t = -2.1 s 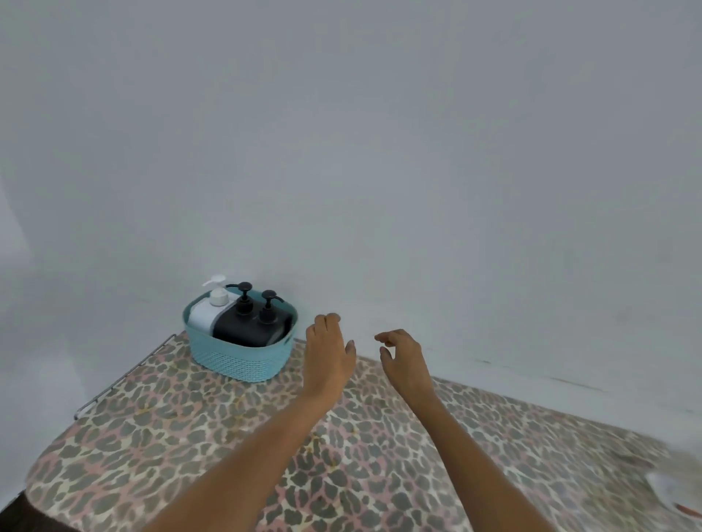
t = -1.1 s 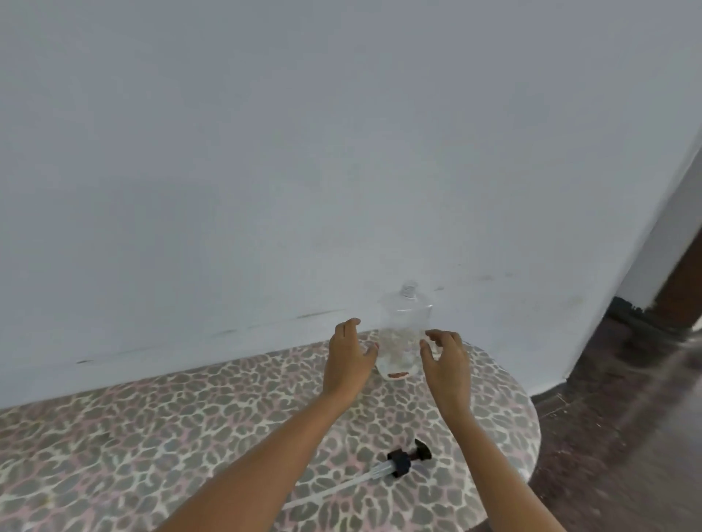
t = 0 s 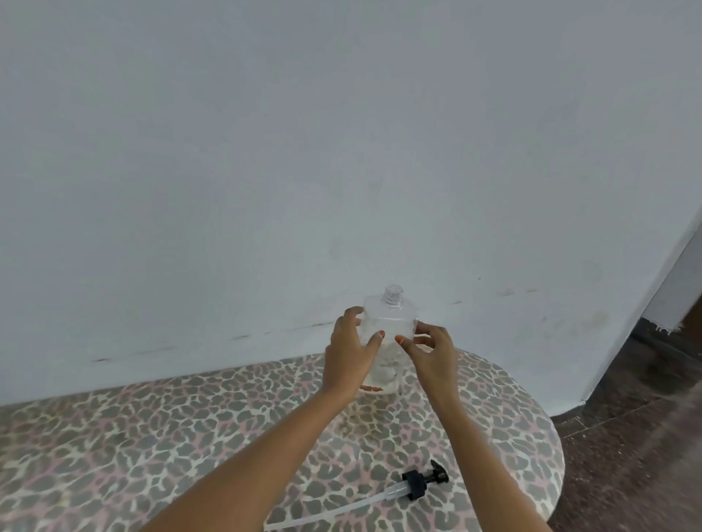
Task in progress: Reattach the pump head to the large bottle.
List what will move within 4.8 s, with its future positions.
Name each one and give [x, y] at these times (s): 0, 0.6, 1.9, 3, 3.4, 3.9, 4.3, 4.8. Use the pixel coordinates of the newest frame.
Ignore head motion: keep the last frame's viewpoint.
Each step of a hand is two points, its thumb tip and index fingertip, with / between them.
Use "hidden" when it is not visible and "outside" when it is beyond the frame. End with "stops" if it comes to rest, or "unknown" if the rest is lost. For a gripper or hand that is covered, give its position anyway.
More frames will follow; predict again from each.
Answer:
large clear plastic bottle: [386, 341] [230, 382] [184, 451] [186, 449] [192, 448] [195, 448] stops
black pump head with tube: [414, 485] [414, 485] [417, 480] [391, 404] [321, 228] [194, 231] [157, 356] [166, 384]
left hand: [381, 328]/[363, 306] [194, 379]/[165, 353] [162, 432]/[143, 391] [163, 434]/[139, 393] [163, 436]/[139, 394] stops
right hand: [400, 335]/[411, 323] [223, 379]/[245, 355] [372, 475]/[375, 487] [379, 401]/[378, 408] [289, 222]/[301, 225] [148, 234]/[169, 223] [117, 372]/[133, 345] [128, 403]/[145, 377]

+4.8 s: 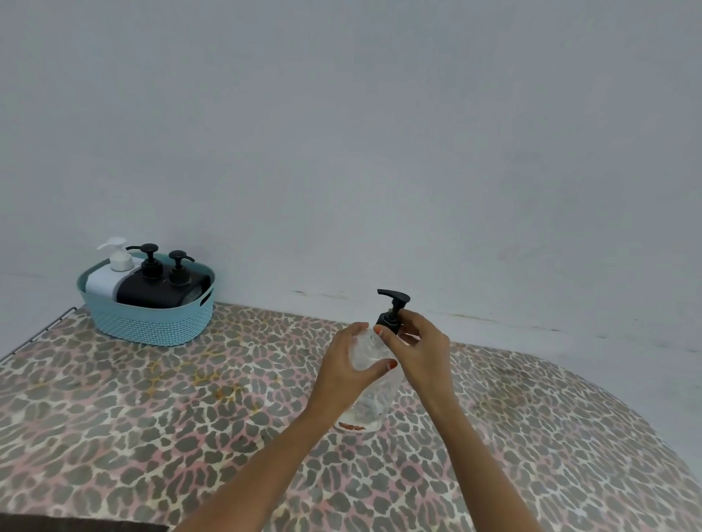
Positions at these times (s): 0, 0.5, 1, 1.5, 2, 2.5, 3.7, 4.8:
large clear plastic bottle: [371, 381] [370, 381] [370, 380] [370, 382] [370, 381] [370, 381] [369, 382] [379, 369]
left hand: [393, 358]/[368, 323] [392, 358]/[369, 323] [391, 358]/[368, 323] [391, 359]/[369, 325] [390, 359]/[367, 324] [392, 361]/[369, 326] [390, 360]/[366, 323] [374, 393]/[363, 352]
right hand: [377, 325]/[385, 312] [382, 336]/[384, 306] [367, 332]/[391, 305] [365, 328]/[394, 314] [366, 330]/[391, 316] [364, 330]/[391, 319] [370, 332]/[382, 312] [390, 389]/[395, 362]

